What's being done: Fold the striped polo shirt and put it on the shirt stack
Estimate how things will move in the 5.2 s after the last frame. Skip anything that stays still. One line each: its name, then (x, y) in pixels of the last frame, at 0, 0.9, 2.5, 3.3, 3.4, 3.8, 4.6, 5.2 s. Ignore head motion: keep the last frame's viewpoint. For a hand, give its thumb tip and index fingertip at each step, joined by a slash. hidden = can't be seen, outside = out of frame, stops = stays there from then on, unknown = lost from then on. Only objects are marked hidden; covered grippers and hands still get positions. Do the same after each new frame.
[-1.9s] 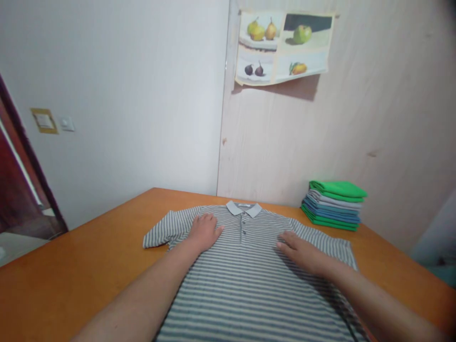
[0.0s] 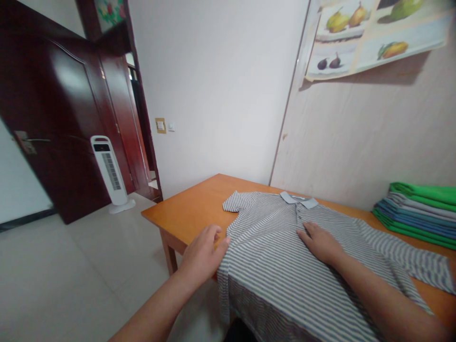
gray striped polo shirt: (289, 264) (289, 264) hidden (282, 251) (282, 251) (286, 248) (295, 250) (298, 253)
left hand: (227, 240)/(224, 234) (248, 230)/(250, 228) unknown
right hand: (298, 232)/(302, 225) (318, 233)/(318, 228) stops

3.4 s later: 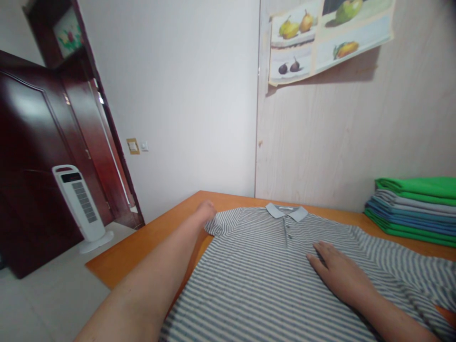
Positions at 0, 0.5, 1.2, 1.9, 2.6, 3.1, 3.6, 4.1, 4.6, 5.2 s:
gray striped polo shirt: (274, 290) (276, 291) (288, 290) (292, 296) (292, 296) (292, 296) (293, 292) stops
left hand: (223, 208)/(220, 205) (236, 214)/(239, 211) (261, 228)/(260, 228) (252, 228)/(245, 224) (273, 235)/(258, 224) (279, 246)/(262, 230) unknown
right hand: (310, 258)/(314, 246) (309, 258)/(314, 246) (309, 256)/(313, 246) (310, 256)/(313, 245) (308, 254)/(312, 243) (324, 238)/(324, 232) (441, 260)/outside (438, 246)/(440, 250) (341, 209)/(349, 209) (342, 236)/(342, 235)

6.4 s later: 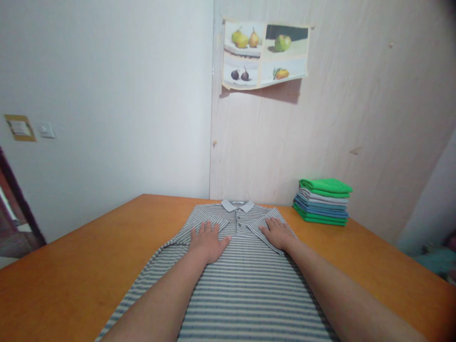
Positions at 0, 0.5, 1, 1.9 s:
left hand: (230, 236)/(217, 225) (221, 234)/(217, 227) (202, 282)/(196, 264) (202, 294)/(196, 272)
right hand: (260, 227)/(266, 220) (315, 232)/(321, 246) (329, 295)/(347, 306) outside

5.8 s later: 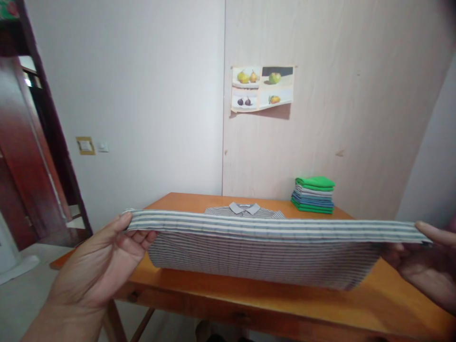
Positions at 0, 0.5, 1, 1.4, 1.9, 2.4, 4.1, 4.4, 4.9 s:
gray striped polo shirt: (253, 256) (250, 214) (245, 229) stops
left hand: (137, 216)/(136, 213) (182, 177)/(181, 176) (204, 196)/(203, 195) (205, 194)/(206, 193) (232, 203)/(233, 206) (240, 206)/(238, 205) (212, 222)/(208, 216) (211, 236)/(207, 225) (209, 235)/(205, 226)

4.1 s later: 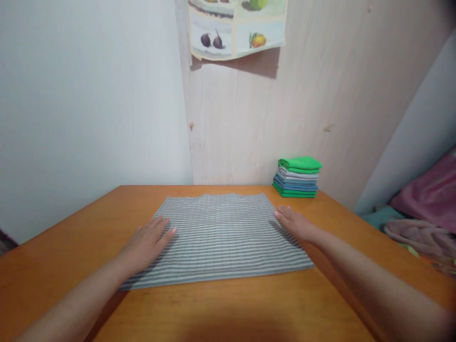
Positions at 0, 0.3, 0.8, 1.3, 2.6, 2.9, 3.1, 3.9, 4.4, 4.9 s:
gray striped polo shirt: (219, 233) (219, 233) (219, 233) (219, 233) (220, 230) (225, 231) (223, 236) (226, 234) (227, 234) (225, 241)
left hand: (173, 233)/(169, 222) (171, 253)/(167, 235) (167, 254)/(164, 237) (233, 271)/(232, 258) (210, 273)/(217, 265) (135, 280)/(148, 268) (115, 291)/(128, 284) (133, 254)/(131, 256) (132, 255)/(134, 250) (106, 302)/(107, 297)
right hand: (275, 214)/(275, 210) (284, 237)/(284, 226) (304, 249)/(301, 236) (310, 266)/(299, 260) (303, 262)/(291, 251) (304, 261)/(293, 252) (308, 265)/(299, 256) (296, 235)/(296, 238) (299, 236)/(300, 239) (322, 259)/(315, 260)

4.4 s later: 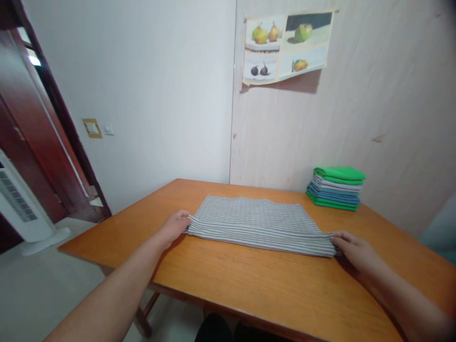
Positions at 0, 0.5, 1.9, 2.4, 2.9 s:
gray striped polo shirt: (258, 224) (256, 229) (263, 231) (276, 207) (265, 223)
left hand: (194, 219)/(193, 218) (182, 242)/(181, 240) (293, 157)/(290, 158) (242, 114)/(242, 113) (211, 142)/(210, 142)
right hand: (330, 237)/(331, 241) (350, 255)/(344, 258) (251, 251)/(254, 229) (312, 238)/(304, 233) (340, 186)/(340, 192)

